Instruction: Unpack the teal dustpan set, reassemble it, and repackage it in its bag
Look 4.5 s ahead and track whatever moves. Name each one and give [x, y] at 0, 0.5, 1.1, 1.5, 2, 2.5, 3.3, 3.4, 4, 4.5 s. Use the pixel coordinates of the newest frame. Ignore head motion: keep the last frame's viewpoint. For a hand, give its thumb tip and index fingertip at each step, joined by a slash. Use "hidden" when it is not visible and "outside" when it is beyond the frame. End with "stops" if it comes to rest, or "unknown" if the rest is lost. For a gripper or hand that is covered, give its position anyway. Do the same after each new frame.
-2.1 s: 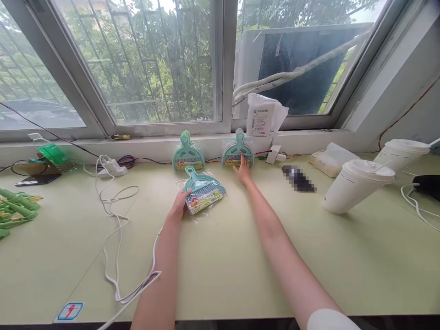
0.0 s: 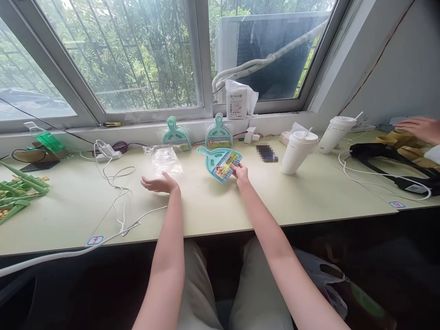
teal dustpan: [221, 162] [217, 162] [219, 163] [217, 163] [206, 173] [219, 184] [200, 182] [200, 182] [199, 183] [203, 183]
small teal hand brush: [218, 160] [214, 160] [217, 161] [215, 161] [203, 171] [214, 181] [235, 179] [233, 179] [229, 181] [237, 180]
colorful paper label: [228, 167] [222, 166] [225, 168] [223, 168] [243, 157] [245, 167] stops
clear plastic bag: [164, 161] [176, 165] [167, 167] [153, 174] stops
left hand: [161, 172]/[142, 175] [191, 169]/[190, 167] [189, 171]/[186, 169] [186, 163]/[186, 160] [191, 166]/[196, 169] [210, 167]/[212, 172] [188, 173]/[189, 172] [189, 171]/[189, 170] [188, 172]/[186, 174] [188, 174]/[188, 177]
right hand: [229, 163]/[232, 162] [226, 166]/[228, 163] [228, 166]/[230, 164] [226, 166]/[228, 163] [245, 157]/[233, 168] [217, 168]/[217, 173] [236, 167]/[235, 169] [235, 166]/[234, 168] [227, 174]/[230, 171] [232, 171]/[235, 165]

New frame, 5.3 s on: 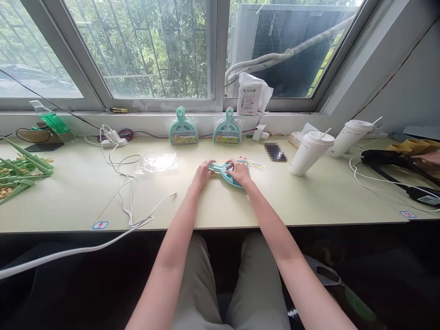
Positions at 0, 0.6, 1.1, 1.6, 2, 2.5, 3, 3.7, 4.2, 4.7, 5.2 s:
teal dustpan: [229, 176] [229, 175] [215, 161] [203, 158] [210, 160] [209, 156] [213, 156] [223, 155] [224, 156] [222, 162] [221, 162]
small teal hand brush: [226, 171] [227, 172] [213, 160] [201, 157] [208, 159] [205, 154] [210, 153] [220, 153] [221, 154] [218, 161] [218, 161]
colorful paper label: [253, 165] [253, 165] [253, 164] [230, 168] [229, 150] [216, 160] [220, 160] [231, 159] [231, 159] [229, 161] [228, 162]
clear plastic bag: [157, 164] [157, 164] [157, 164] [157, 164] [157, 164] [157, 164] [157, 164] [166, 162] [189, 158] stops
left hand: [214, 172]/[218, 163] [211, 170]/[218, 167] [211, 163]/[209, 159] [200, 161]/[196, 158] [207, 159]/[205, 158] [209, 163]/[206, 156] [213, 164]/[208, 153] [185, 171]/[186, 164] [196, 165]/[198, 158] [197, 170]/[201, 166] [195, 169]/[197, 158]
right hand: [227, 170]/[226, 165] [227, 171]/[225, 164] [243, 159]/[243, 154] [226, 170]/[224, 167] [232, 155]/[231, 145] [215, 168]/[210, 161] [223, 161]/[224, 157] [233, 160]/[234, 157] [233, 160]/[234, 157] [232, 164]/[232, 160] [230, 164]/[231, 160]

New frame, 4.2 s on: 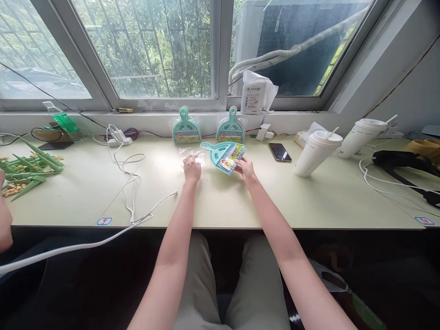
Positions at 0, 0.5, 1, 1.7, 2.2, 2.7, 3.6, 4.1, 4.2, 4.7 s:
teal dustpan: [226, 156] [223, 162] [223, 162] [221, 152] [222, 148] [225, 145] [221, 153] [215, 157] stops
small teal hand brush: [223, 154] [220, 161] [220, 161] [218, 149] [219, 145] [222, 142] [217, 150] [211, 154] stops
colorful paper label: [233, 159] [231, 161] [230, 162] [227, 157] [227, 155] [231, 154] [225, 159] [223, 160] [222, 160] [225, 161]
clear plastic bag: [190, 158] [189, 160] [190, 157] [199, 140] [212, 145] [216, 144] [215, 152] [211, 155] [211, 156] [212, 160]
left hand: [198, 164]/[200, 158] [199, 169]/[203, 165] [197, 169]/[199, 158] [195, 152]/[185, 146] [214, 156]/[217, 151] [210, 152]/[206, 148] [215, 159]/[215, 153] [215, 164]/[219, 160] [217, 165]/[219, 164] [220, 169]/[225, 159]
right hand: [235, 160]/[236, 157] [234, 164]/[234, 160] [232, 164]/[233, 160] [229, 159]/[231, 158] [229, 159]/[232, 157] [231, 157]/[236, 156] [224, 161]/[229, 159] [221, 163]/[225, 159] [222, 163]/[226, 159] [224, 165]/[231, 155]

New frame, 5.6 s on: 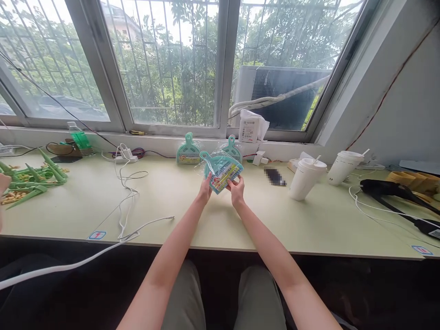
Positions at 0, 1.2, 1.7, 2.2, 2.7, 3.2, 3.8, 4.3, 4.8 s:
teal dustpan: [221, 170] [223, 169] [223, 169] [212, 175] [219, 179] [231, 171] [222, 174] stops
small teal hand brush: [219, 167] [221, 166] [221, 167] [210, 172] [218, 175] [231, 167] [222, 170] stops
colorful paper label: [225, 177] [228, 176] [227, 177] [215, 182] [221, 187] [230, 178] [221, 182] stops
clear plastic bag: [219, 169] [222, 170] [222, 170] [211, 176] [218, 179] [230, 171] [222, 175] stops
left hand: [215, 173]/[213, 170] [222, 179]/[218, 171] [220, 180]/[214, 172] [207, 182]/[208, 180] [216, 189]/[214, 183] [221, 190]/[218, 174] [208, 181]/[206, 176] stops
right hand: [230, 178]/[237, 173] [228, 180]/[233, 173] [229, 179]/[231, 175] [233, 180]/[230, 178] [234, 181]/[234, 174] [241, 180]/[244, 178] [234, 181]/[238, 179] stops

